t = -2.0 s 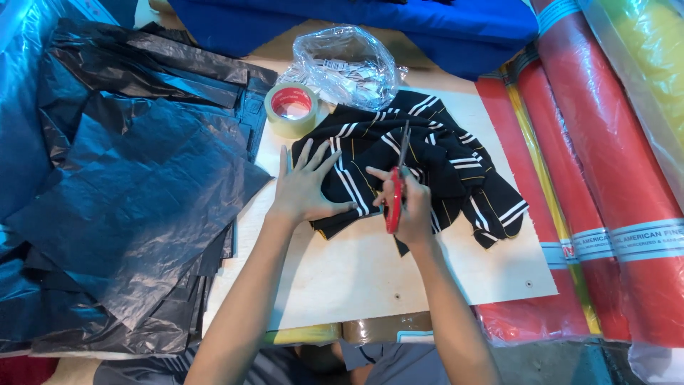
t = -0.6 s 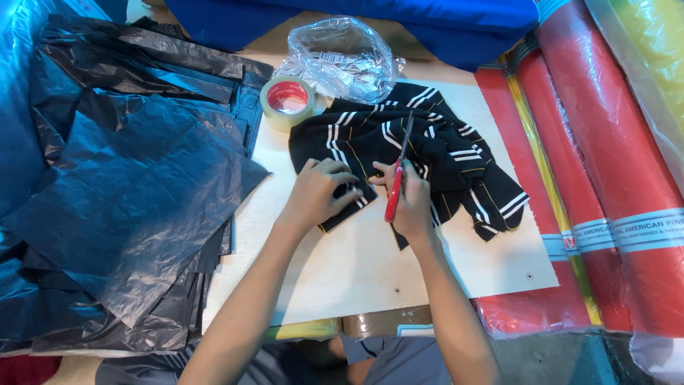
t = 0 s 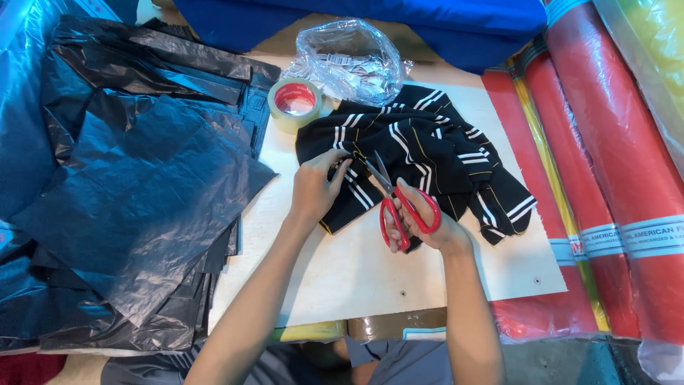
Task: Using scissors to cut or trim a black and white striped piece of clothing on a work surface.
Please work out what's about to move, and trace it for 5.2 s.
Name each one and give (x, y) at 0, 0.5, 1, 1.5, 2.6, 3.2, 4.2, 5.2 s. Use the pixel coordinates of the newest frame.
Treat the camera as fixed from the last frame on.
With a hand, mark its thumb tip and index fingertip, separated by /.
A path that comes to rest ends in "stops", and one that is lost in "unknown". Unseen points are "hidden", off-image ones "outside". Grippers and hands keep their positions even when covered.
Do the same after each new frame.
red-handled scissors: (395, 199) (391, 200) (388, 200) (387, 201) (387, 201) (413, 192) (401, 206) (386, 201)
left hand: (347, 162)/(347, 153) (361, 188)/(366, 183) (359, 191)/(366, 187) (358, 190)/(365, 187) (358, 194)/(366, 188) (358, 190)/(358, 183) (357, 184)/(357, 165) (353, 184)/(356, 181)
right hand: (399, 179)/(386, 219) (388, 184)/(384, 223) (379, 195)/(388, 227) (376, 200)/(386, 226) (372, 199)/(385, 226) (419, 175)/(409, 213) (399, 182)/(397, 226) (381, 187)/(384, 225)

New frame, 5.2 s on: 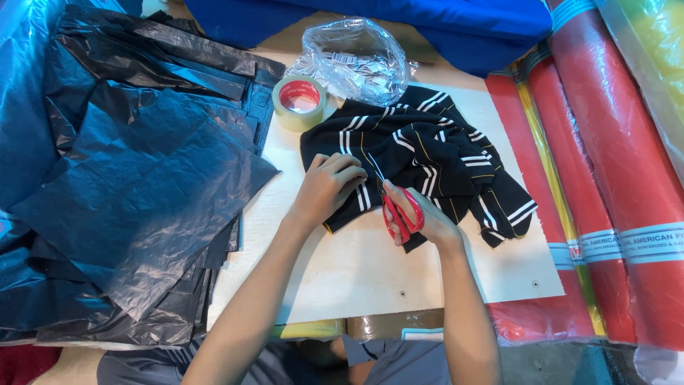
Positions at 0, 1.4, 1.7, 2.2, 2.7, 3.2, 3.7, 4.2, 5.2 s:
red-handled scissors: (391, 197) (392, 195) (393, 195) (393, 195) (392, 194) (390, 193) (399, 199) (411, 183) (413, 180)
left hand: (358, 179)/(361, 177) (355, 179)/(359, 177) (357, 180)/(359, 179) (355, 181)/(358, 178) (357, 184)/(360, 183) (357, 184)/(359, 183) (357, 178)/(358, 173) (362, 175)/(364, 168) (355, 178)/(369, 139)
right hand: (386, 183)/(389, 221) (386, 195)/(394, 220) (383, 194)/(392, 221) (382, 194)/(393, 221) (381, 194)/(392, 219) (381, 193)/(392, 219) (395, 186)/(402, 220) (429, 154)/(403, 188) (435, 154)/(405, 181)

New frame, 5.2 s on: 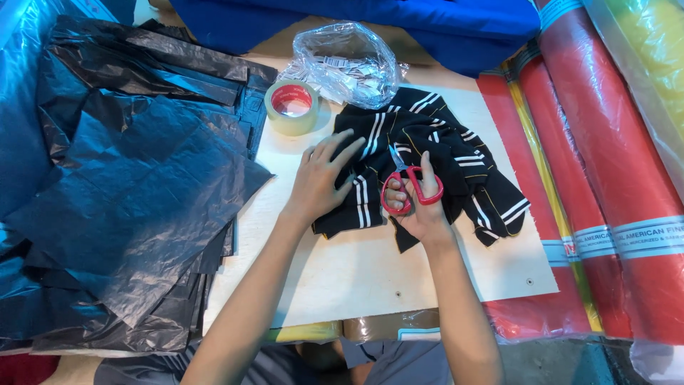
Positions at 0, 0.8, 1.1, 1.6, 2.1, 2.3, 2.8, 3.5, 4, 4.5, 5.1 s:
red-handled scissors: (407, 181) (399, 181) (389, 178) (363, 195) (378, 185) (378, 185) (377, 195) (378, 198) (377, 197) stops
left hand: (349, 180)/(362, 140) (339, 169)/(302, 159) (332, 164)/(322, 152) (354, 148)/(326, 120) (312, 138)/(319, 122) (354, 165)/(322, 117) (332, 144)/(317, 128) (351, 166)/(323, 130) (355, 173)/(329, 134) (358, 176)/(332, 139) (360, 176)/(332, 138)
right hand: (428, 154)/(399, 182) (410, 158)/(386, 195) (390, 165)/(374, 195) (367, 171)/(351, 211) (392, 164)/(369, 203) (390, 166)/(367, 200) (389, 172)/(371, 214) (384, 180)/(369, 220) (378, 181)/(371, 218) stops

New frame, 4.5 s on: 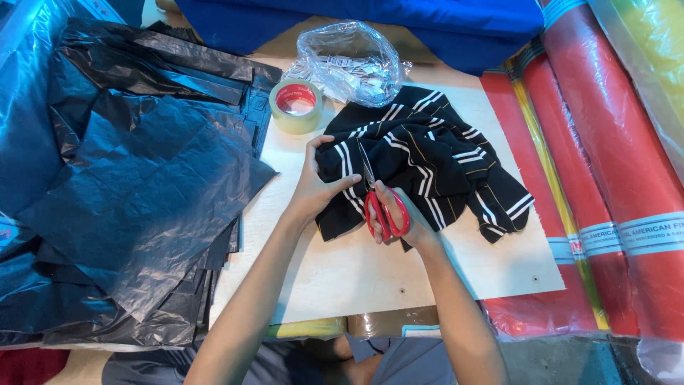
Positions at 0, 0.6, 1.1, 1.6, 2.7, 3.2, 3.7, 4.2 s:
left hand: (360, 177)/(334, 141) (362, 177)/(335, 140) (363, 179)/(337, 140) (362, 181)/(338, 142) (340, 159)/(323, 141) (347, 162)/(352, 158) (349, 167)/(358, 167) (349, 167)/(358, 167)

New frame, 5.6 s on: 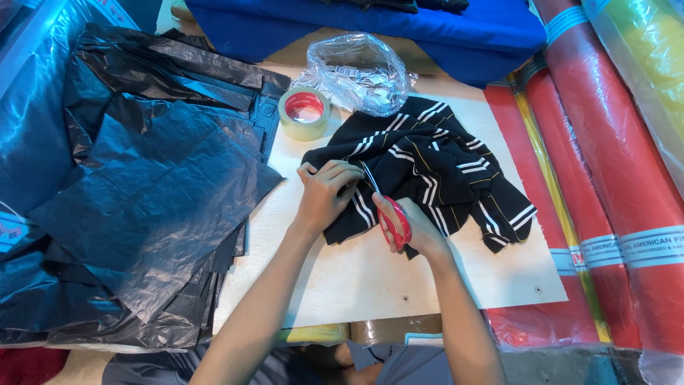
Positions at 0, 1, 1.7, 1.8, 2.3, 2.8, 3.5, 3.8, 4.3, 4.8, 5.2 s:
red-handled scissors: (386, 206) (386, 206) (413, 190) (420, 189) (403, 198) (401, 200) (394, 209) (390, 207) stops
left hand: (355, 178)/(361, 176) (358, 180)/(360, 178) (359, 180)/(366, 169) (356, 181)/(364, 164) (365, 189)/(355, 159) (352, 177)/(353, 168) (358, 178)/(358, 173) (363, 181)/(365, 178) stops
right hand: (379, 201)/(383, 227) (380, 201)/(387, 230) (431, 164)/(404, 200) (439, 164)/(410, 196) (420, 170)/(398, 214) (411, 171)/(394, 211) (394, 192)/(388, 229) (385, 194)/(383, 232) stops

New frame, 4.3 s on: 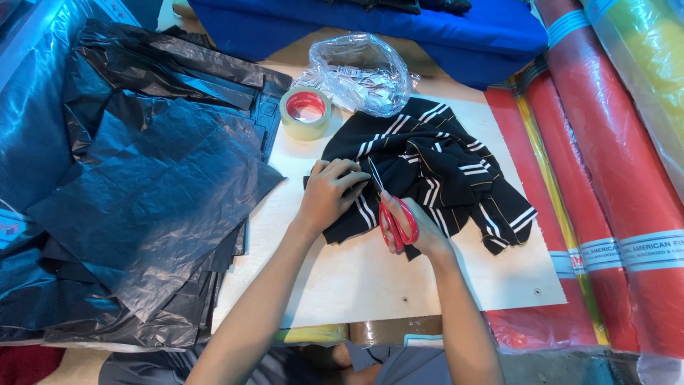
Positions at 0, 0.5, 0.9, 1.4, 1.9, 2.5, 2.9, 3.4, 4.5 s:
red-handled scissors: (390, 206) (390, 207) (388, 206) (384, 206) (383, 205) (382, 205) (383, 206) (401, 216) (416, 193)
left hand: (363, 181)/(365, 178) (362, 183)/(365, 177) (363, 182)/(364, 178) (362, 183)/(363, 178) (361, 185)/(365, 182) (361, 185)/(363, 181) (361, 182)/(361, 179) (341, 163)/(347, 152) (372, 197)/(374, 170)
right hand: (384, 194)/(384, 229) (383, 192)/(383, 229) (381, 193)/(384, 228) (378, 194)/(381, 233) (377, 191)/(374, 230) (377, 192)/(376, 230) (380, 189)/(374, 228) (394, 198)/(403, 234) (436, 166)/(407, 198)

